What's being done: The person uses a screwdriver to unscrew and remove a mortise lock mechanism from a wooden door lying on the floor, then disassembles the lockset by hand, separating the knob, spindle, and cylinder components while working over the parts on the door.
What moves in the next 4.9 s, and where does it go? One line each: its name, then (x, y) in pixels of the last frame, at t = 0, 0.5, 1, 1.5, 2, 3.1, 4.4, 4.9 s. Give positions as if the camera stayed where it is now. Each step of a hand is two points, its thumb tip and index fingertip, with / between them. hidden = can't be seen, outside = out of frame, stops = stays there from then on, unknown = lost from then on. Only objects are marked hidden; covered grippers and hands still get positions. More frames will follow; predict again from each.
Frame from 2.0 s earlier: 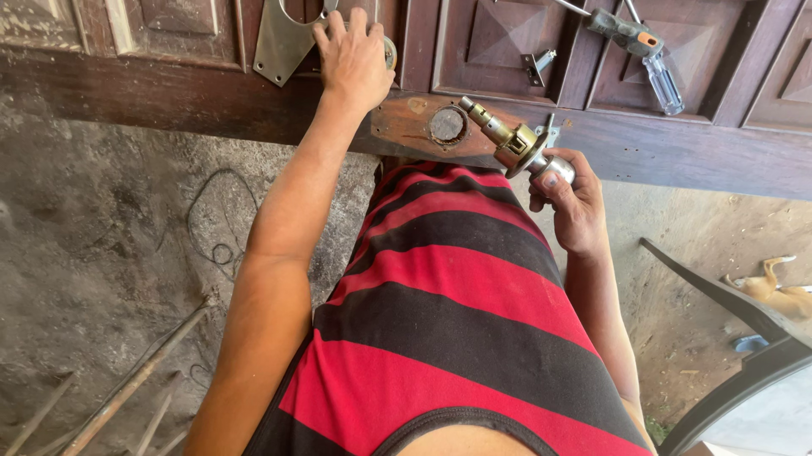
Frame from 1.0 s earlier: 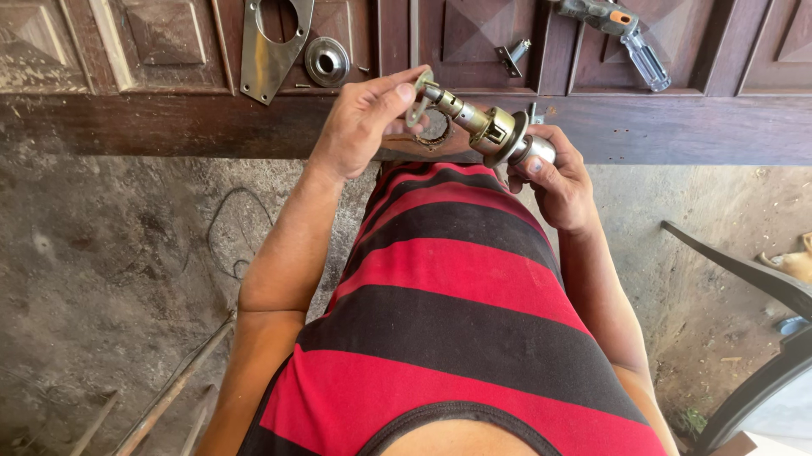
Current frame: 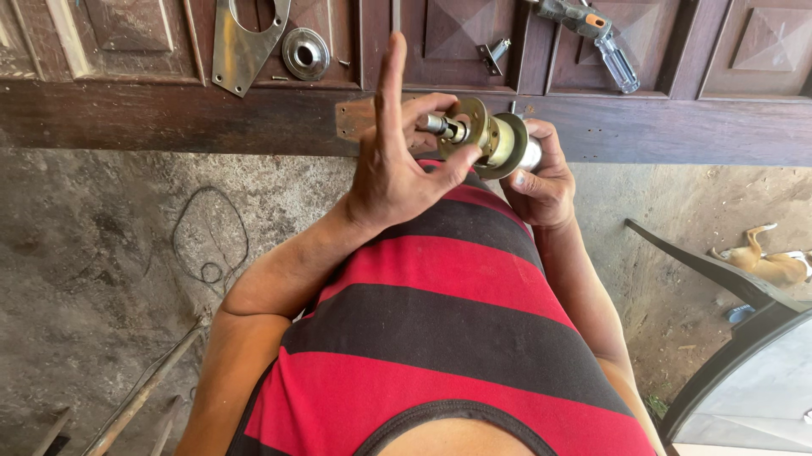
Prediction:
door knob lockset with brass body and spindle: (499, 141) (477, 129) (482, 136) (491, 135) (488, 136) (506, 118) (399, 91) (400, 82)
round brass mounting plate: (467, 129) (445, 106) (466, 124) (473, 126) (468, 129) (505, 124) (395, 94) (395, 86)
screwdriver with clear blue handle: (613, 57) (613, 57) (613, 57) (613, 57) (613, 57) (613, 57) outside (487, 53)
left hand: (474, 151)/(388, 36) (428, 113)/(372, 26) (453, 146)/(392, 41) (472, 148)/(416, 46) (473, 149)/(418, 49) (510, 176)/(471, 57) (416, 107)/(388, 56) (413, 95)/(393, 52)
right hand: (515, 176)/(522, 127) (512, 162)/(504, 116) (516, 168)/(505, 120) (521, 171)/(511, 119) (517, 169)/(509, 119) (536, 146)/(499, 97) (789, 9)/outside (544, 63)/(504, 52)

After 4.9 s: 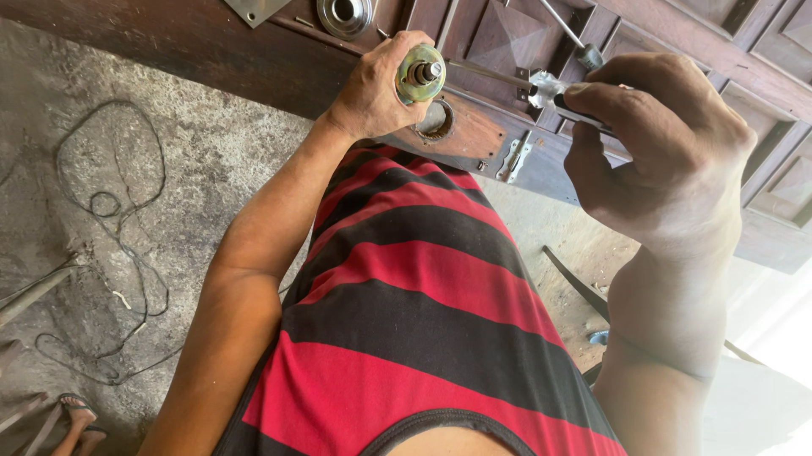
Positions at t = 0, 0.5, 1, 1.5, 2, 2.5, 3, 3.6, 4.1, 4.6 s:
door knob lockset with brass body and spindle: (424, 73) (426, 72) (426, 72) (427, 71) (430, 67) (430, 66) (431, 67) (435, 61) (432, 45) (432, 45)
round brass mounting plate: (417, 76) (420, 74) (420, 74) (420, 73) (422, 69) (423, 68) (426, 70) (433, 65) (427, 51) (427, 51)
screwdriver with clear blue handle: (548, 91) (551, 98) (546, 95) (528, 84) (514, 45) (509, 47) (509, 52) (496, 41) (494, 8) (490, 10)
left hand: (431, 91)/(428, 42) (433, 89)/(430, 43) (434, 88)/(431, 42) (432, 89)/(432, 40) (436, 87)/(435, 39) (440, 96)/(438, 33) (435, 89)/(443, 32) (441, 79)/(439, 30) (446, 70)/(450, 17) (444, 71)/(445, 31)
right hand: (602, 122)/(581, 103) (610, 136)/(583, 107) (605, 134)/(577, 108) (541, 108)/(563, 47) (529, 69)/outside (503, 69)/outside (500, 80)/outside (496, 49)/outside outside (483, 19)/outside

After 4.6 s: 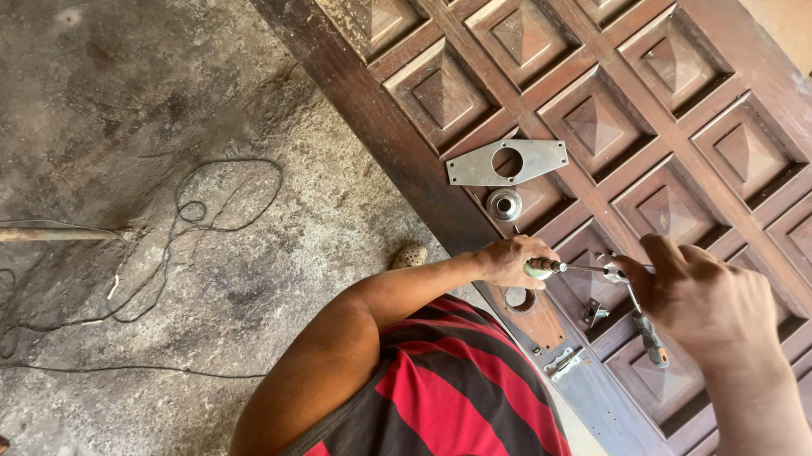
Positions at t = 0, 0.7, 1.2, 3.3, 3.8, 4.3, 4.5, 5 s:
door knob lockset with brass body and spindle: (542, 267) (543, 266) (542, 266) (516, 265) (511, 264) (535, 257) (543, 262) (540, 261)
round brass mounting plate: (537, 269) (538, 268) (537, 268) (514, 266) (517, 256) (535, 256) stops
screwdriver with clear blue handle: (614, 271) (616, 267) (617, 264) hidden hidden hidden (633, 303) (636, 293)
left hand: (541, 286)/(555, 265) (539, 288)/(556, 266) (539, 289)/(558, 265) (518, 286)/(525, 260) (517, 264)/(532, 255) (529, 281)/(546, 250) (543, 283)/(558, 251) (545, 279)/(558, 255)
right hand: (616, 273)/(645, 247) (615, 265)/(639, 244) (619, 265)/(640, 236) (589, 258)/(604, 253) unknown

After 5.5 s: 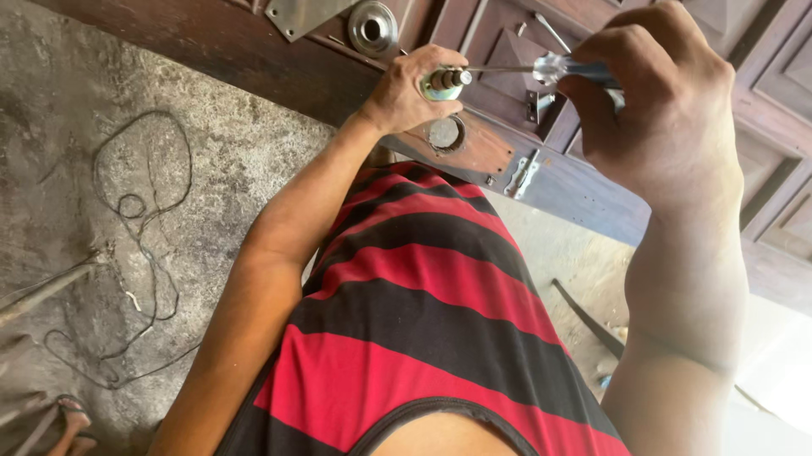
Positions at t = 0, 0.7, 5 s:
door knob lockset with brass body and spindle: (445, 82) (433, 88) (431, 51)
round brass mounting plate: (440, 85) (430, 90) (429, 54)
screwdriver with clear blue handle: (553, 68) (551, 83) outside
left hand: (458, 107)/(460, 65) (447, 117)/(452, 73) (453, 81)/(432, 29)
right hand: (585, 93)/(597, 75) (585, 107)/(592, 91) (719, 40)/outside

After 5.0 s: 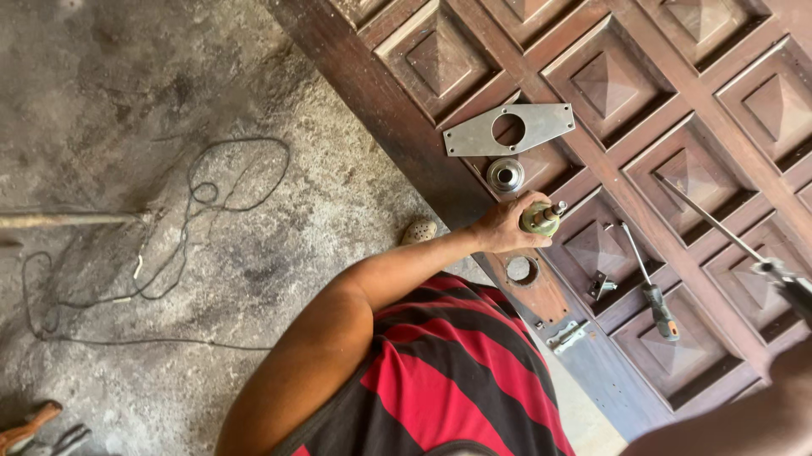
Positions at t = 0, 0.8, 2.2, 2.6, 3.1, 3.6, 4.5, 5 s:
door knob lockset with brass body and spindle: (542, 218) (541, 237) (533, 249) (535, 251) (543, 255) (550, 255) stops
round brass mounting plate: (539, 219) (539, 238) (530, 249) (533, 251) (541, 253) (550, 254) stops
screwdriver with clear blue handle: (769, 269) (553, 271) (527, 320) (528, 324) (628, 296) (715, 367) (621, 307) (616, 305)
left hand: (548, 245)/(549, 205) (532, 239)/(545, 198) (525, 252)/(530, 248) (524, 260)/(527, 254) (530, 265)/(528, 256) (539, 265)/(537, 256) stops
right hand: (770, 318)/(800, 295) (516, 255)/(546, 223) (512, 262)/(547, 230) (510, 265)/(551, 231) (657, 310)/(656, 284) (730, 384)/(734, 363) (634, 318)/(634, 309) (634, 324)/(633, 320)

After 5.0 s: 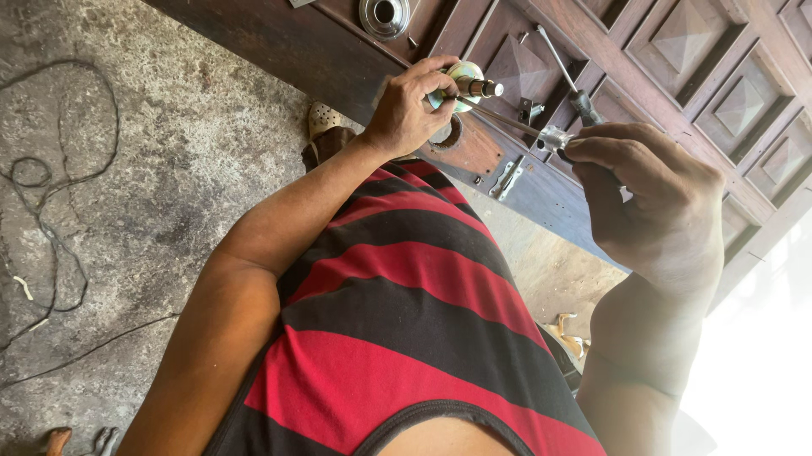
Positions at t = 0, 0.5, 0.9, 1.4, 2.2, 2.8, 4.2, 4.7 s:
door knob lockset with brass body and spindle: (464, 86) (457, 83) (458, 88) (462, 86) (467, 65) (457, 64) (447, 77) (457, 74)
round brass mounting plate: (463, 85) (457, 82) (460, 85) (466, 83) (469, 65) (462, 65) (445, 80) (457, 75)
screwdriver with clear blue handle: (553, 138) (534, 124) (497, 95) (521, 75) (510, 42) hidden (521, 68) (509, 50)
left hand: (455, 101)/(449, 93) (448, 93)/(444, 83) (451, 91)/(450, 80) (464, 107)/(455, 76) (466, 92)/(456, 60) (465, 83)/(458, 44) (459, 98)/(464, 48) (464, 100)/(470, 45)
right hand: (578, 154)/(577, 152) (533, 143)/(560, 72) (508, 120)/(496, 26) (507, 97)/(507, 20) (501, 55)/outside (496, 41)/outside (504, 72)/(516, 2) (519, 30)/(555, 26)

